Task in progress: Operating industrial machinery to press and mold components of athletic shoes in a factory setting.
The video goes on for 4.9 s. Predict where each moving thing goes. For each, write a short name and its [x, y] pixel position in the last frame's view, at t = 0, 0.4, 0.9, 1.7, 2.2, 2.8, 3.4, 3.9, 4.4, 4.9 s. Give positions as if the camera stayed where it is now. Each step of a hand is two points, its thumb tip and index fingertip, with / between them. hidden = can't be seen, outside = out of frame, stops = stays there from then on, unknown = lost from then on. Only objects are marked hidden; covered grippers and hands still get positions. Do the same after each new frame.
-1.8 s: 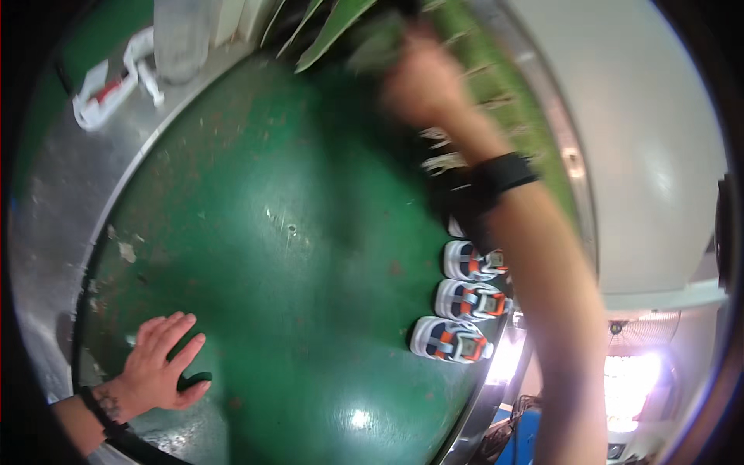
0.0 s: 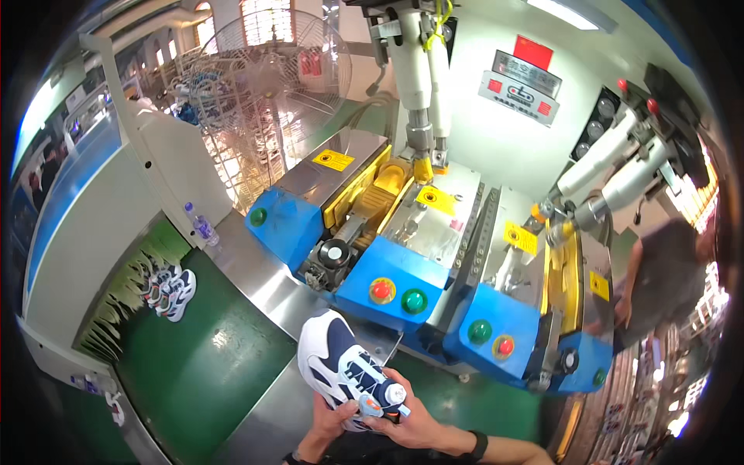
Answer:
white and navy sneaker: [346, 372] [382, 243] [387, 188] [366, 177] [366, 177] [385, 195] [377, 182] stops
left hand: [345, 407]/[337, 369] [350, 363]/[347, 353] [345, 371]/[342, 366] [333, 296]/[316, 278] [320, 304]/[307, 290] [321, 304]/[307, 289] [337, 315]/[302, 285] [297, 277]/[278, 258] [382, 95]/[373, 78] [395, 73]/[392, 88]
right hand: [358, 423]/[371, 376] [398, 260]/[399, 251] [386, 178]/[398, 180] [299, 217]/[306, 194] [334, 207]/[349, 195] [378, 197]/[398, 189] [296, 248]/[294, 222] [323, 239]/[321, 227] [449, 17]/[463, 26] outside/[463, 8]

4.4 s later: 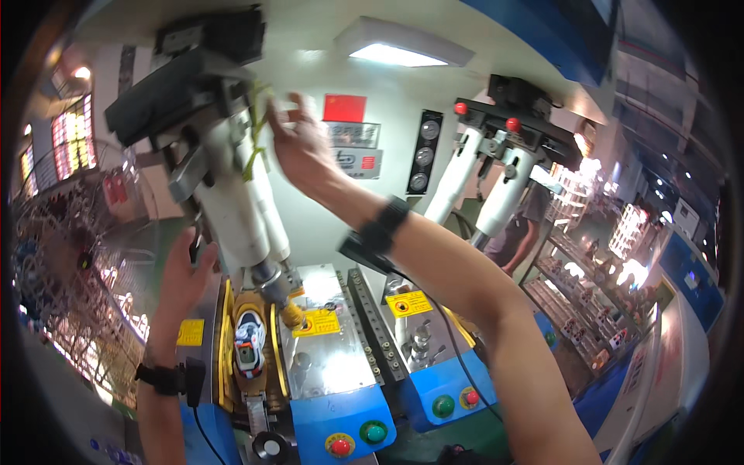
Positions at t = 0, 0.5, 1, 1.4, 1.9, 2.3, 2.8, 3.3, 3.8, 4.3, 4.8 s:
left hand: [206, 250]/[186, 228] [210, 215]/[212, 232] [212, 221]/[214, 224] [204, 226]/[200, 254] [203, 426]/[196, 414] outside outside outside outside outside unknown
right hand: [265, 112]/[280, 115] [274, 62]/[276, 87] [304, 54]/[303, 65] [300, 62]/[307, 72] [384, 450]/[368, 424] outside outside outside outside outside unknown

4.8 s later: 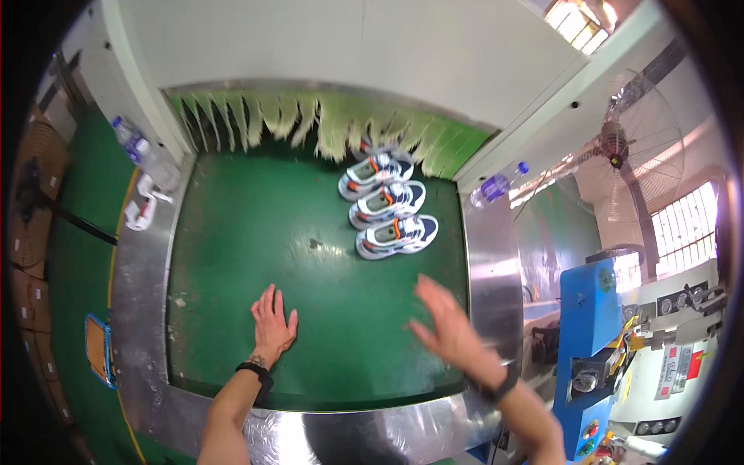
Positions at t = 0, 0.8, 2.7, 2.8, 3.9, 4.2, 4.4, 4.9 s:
left hand: [291, 312]/[279, 292] [413, 439]/[416, 434] outside outside outside outside outside outside
right hand: [418, 323]/[420, 289] outside outside outside outside outside stops

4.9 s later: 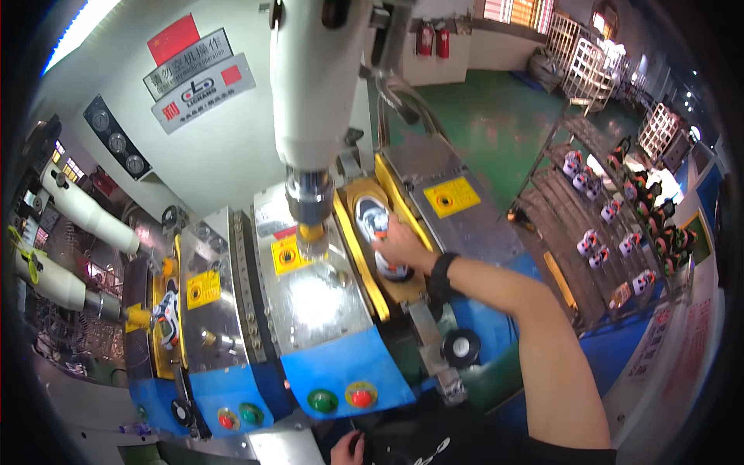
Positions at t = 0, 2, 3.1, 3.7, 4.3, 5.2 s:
left hand: [360, 440]/[356, 432] outside outside [118, 357]/[109, 326] outside/[298, 464] outside
right hand: [375, 243]/[392, 219] [359, 101]/[380, 124] [370, 121]/[376, 136] [365, 242]/[385, 170] outside/[273, 453] outside

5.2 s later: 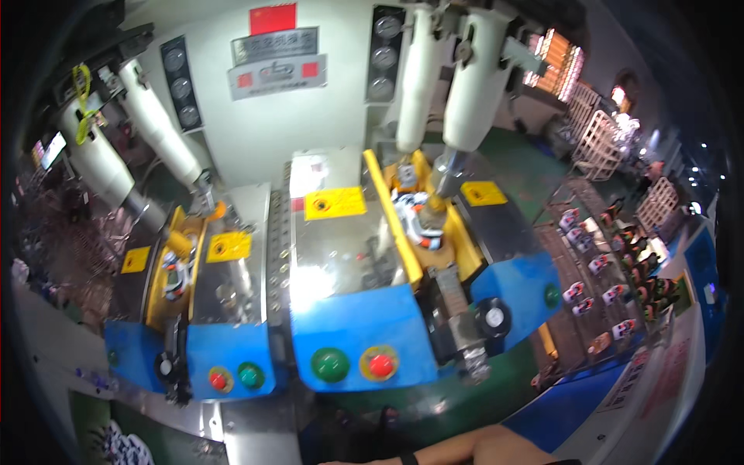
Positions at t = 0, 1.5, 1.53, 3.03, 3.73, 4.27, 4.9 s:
white and navy sneaker: [176, 276] [176, 276] [176, 276] [176, 276] [176, 266] [144, 291] [235, 458]
white and navy sneaker: hidden outside outside hidden [207, 403] [166, 328] [195, 260]
right hand: outside outside outside outside [245, 425]/[241, 389] [185, 322]/[188, 320] [189, 262]/[202, 245]

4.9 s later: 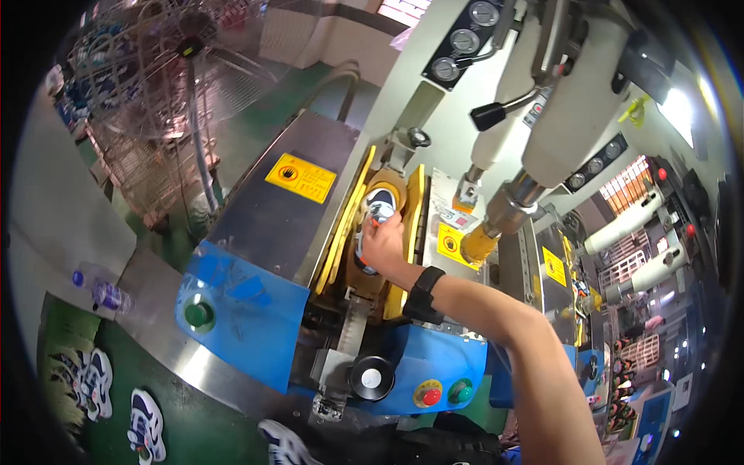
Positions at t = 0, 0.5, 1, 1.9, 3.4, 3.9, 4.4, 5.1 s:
white and navy sneaker: [285, 446] [300, 442] [299, 442] outside [290, 455] outside outside outside
white and navy sneaker: [581, 304] [581, 304] [581, 304] [581, 304] [581, 304] [574, 306] outside outside
white and navy sneaker: [378, 223] [372, 225] [397, 225] [397, 225] [397, 225] [397, 225] [397, 225] hidden
left hand: outside [327, 463]/[294, 451] [322, 463]/[284, 449] outside outside outside outside outside
right hand: [367, 221]/[391, 211] [355, 226]/[380, 212] [398, 393]/[403, 344] outside [563, 325]/[561, 319] [577, 300]/[570, 299] outside outside

